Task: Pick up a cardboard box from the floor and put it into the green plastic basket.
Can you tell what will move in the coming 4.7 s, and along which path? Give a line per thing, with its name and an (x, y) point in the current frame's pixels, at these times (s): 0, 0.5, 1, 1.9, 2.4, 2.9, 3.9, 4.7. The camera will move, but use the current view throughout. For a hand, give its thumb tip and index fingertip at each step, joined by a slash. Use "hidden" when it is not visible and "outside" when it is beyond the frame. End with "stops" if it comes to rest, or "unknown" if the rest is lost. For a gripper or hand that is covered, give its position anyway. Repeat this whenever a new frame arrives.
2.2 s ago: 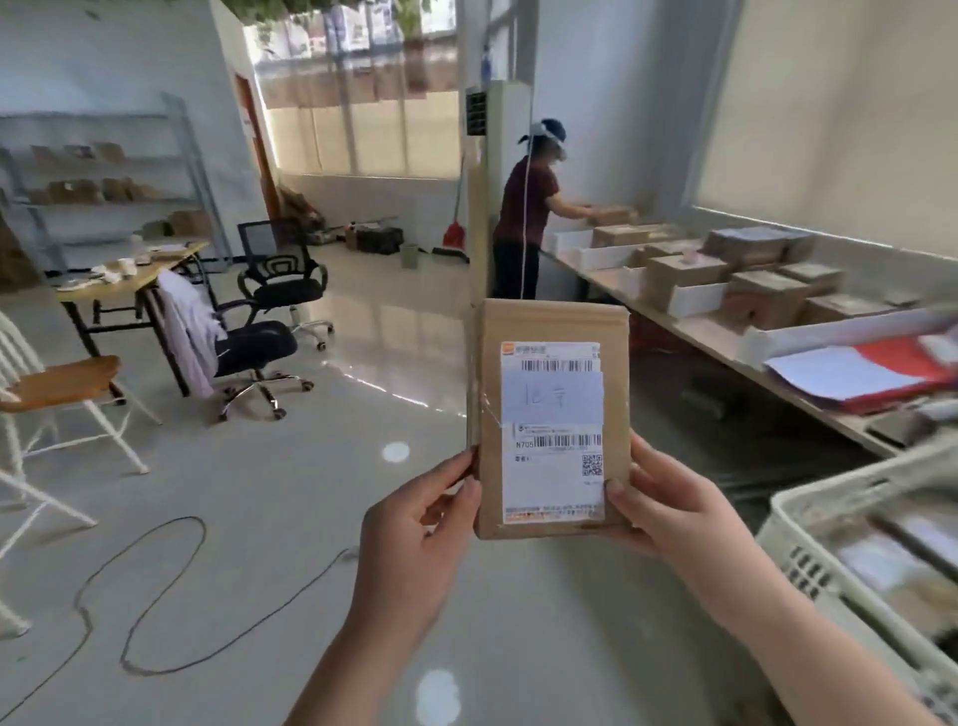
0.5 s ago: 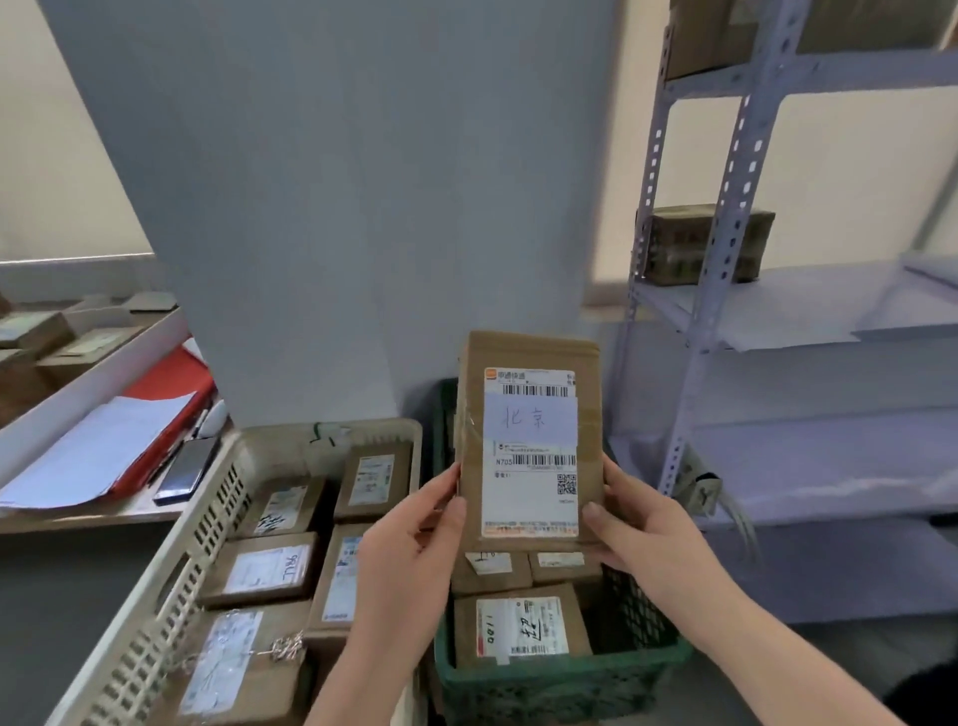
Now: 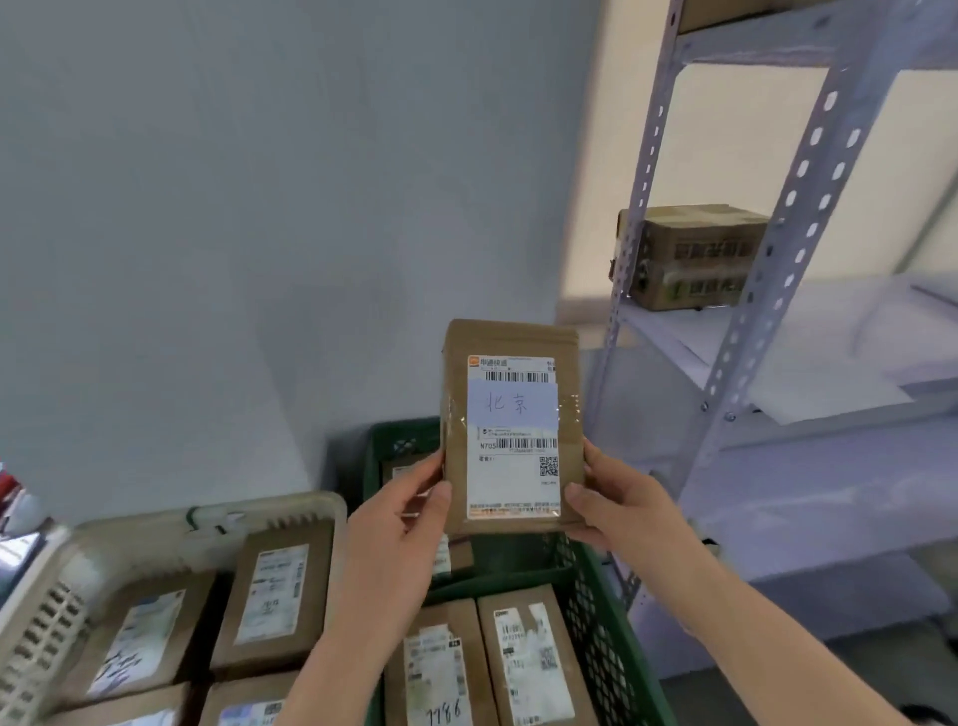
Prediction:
cardboard box with pale blue note on its label: (512, 428) (499, 430) (487, 463) (486, 479) (496, 472) (496, 478) stops
cardboard box with densely printed white label: (404, 473) (404, 473) (404, 473) (404, 473) (404, 473) (404, 473) (404, 473) (425, 492)
small taped cardboard box with bold black characters: (437, 557) (437, 557) (437, 557) (437, 557) (437, 557) (430, 550) (437, 583) (429, 584)
left hand: (445, 485)/(446, 440) (467, 461)/(464, 440) (469, 480)/(457, 459) (471, 498)/(469, 476) (482, 496)/(479, 475) (429, 590)/(426, 529) (418, 593)/(430, 556) (412, 508)/(417, 499)
right hand: (568, 491)/(558, 430) (528, 464)/(518, 444) (507, 472)/(500, 465) (507, 487)/(506, 483) (512, 517)/(493, 486) (465, 542)/(455, 522) (468, 498)/(492, 468) (443, 487)/(439, 496)

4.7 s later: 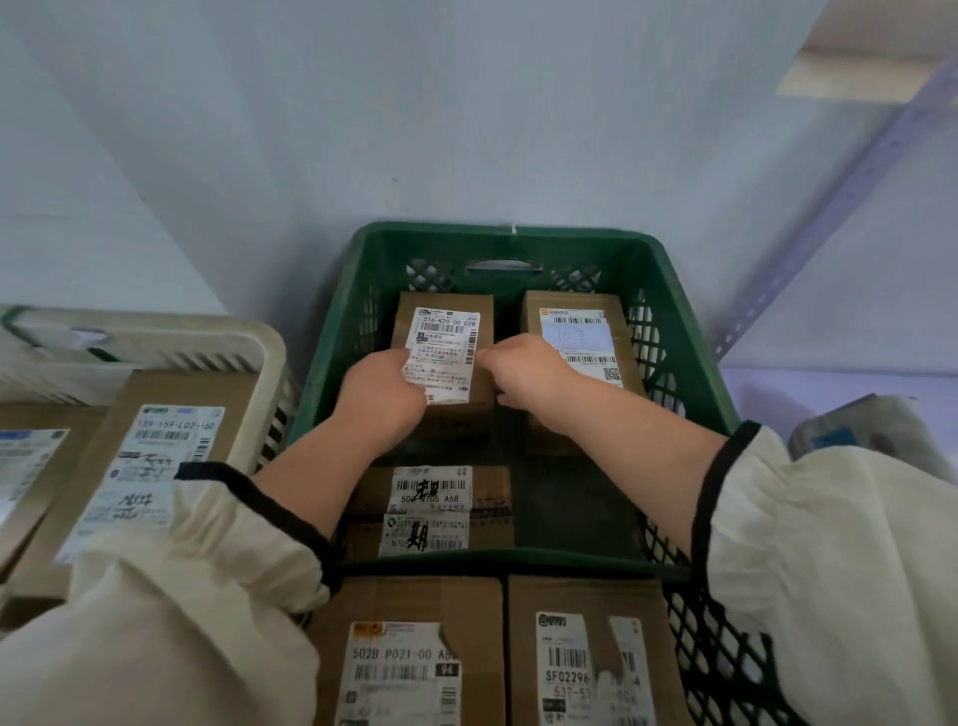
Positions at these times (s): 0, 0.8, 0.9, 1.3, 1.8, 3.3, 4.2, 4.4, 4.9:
cardboard box with densely printed white label: (443, 356) (474, 350) stops
small taped cardboard box with bold black characters: (428, 510) (428, 510) (441, 507) (484, 505) (537, 480) (565, 475) stops
left hand: (418, 380)/(430, 365) (438, 448)/(428, 437) (412, 536)/(415, 480) (455, 539)/(452, 471) (523, 472)/(492, 465) outside/(418, 699) outside outside outside
right hand: (478, 354)/(469, 368) (497, 455)/(513, 475) (505, 484)/(517, 504) (529, 481)/(535, 501) (576, 464)/(581, 478) outside outside outside unknown

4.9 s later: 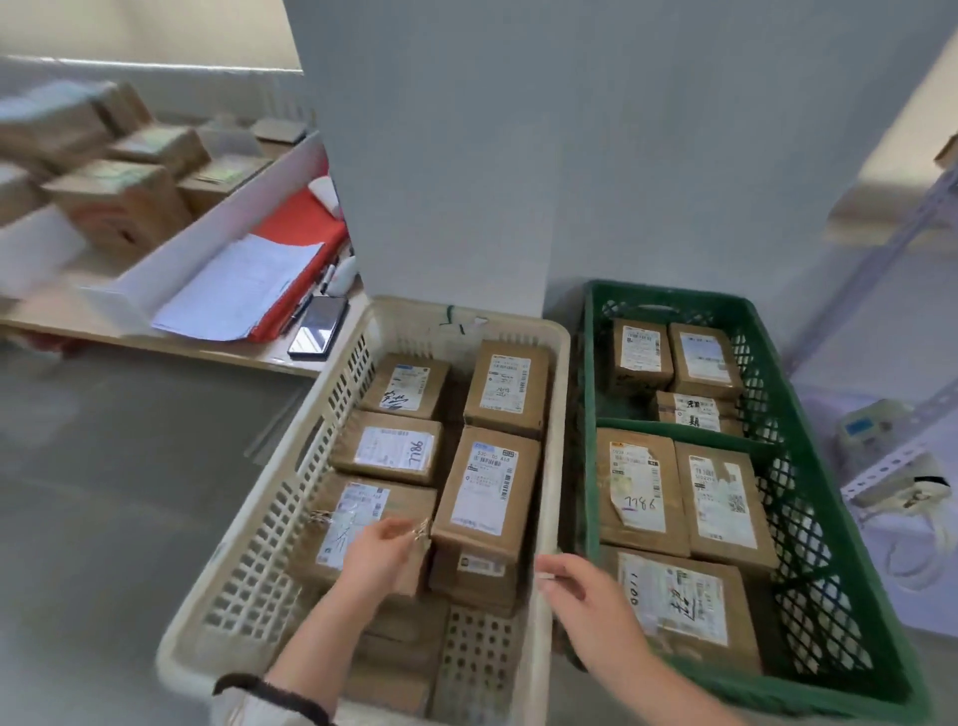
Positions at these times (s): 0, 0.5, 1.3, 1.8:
left hand: (412, 533)/(409, 524) (337, 531)/(345, 538) (353, 577)/(345, 581) (341, 575)/(333, 574)
right hand: (546, 583)/(532, 558) (471, 537)/(477, 541) (485, 547)/(491, 551) (476, 554)/(480, 557)

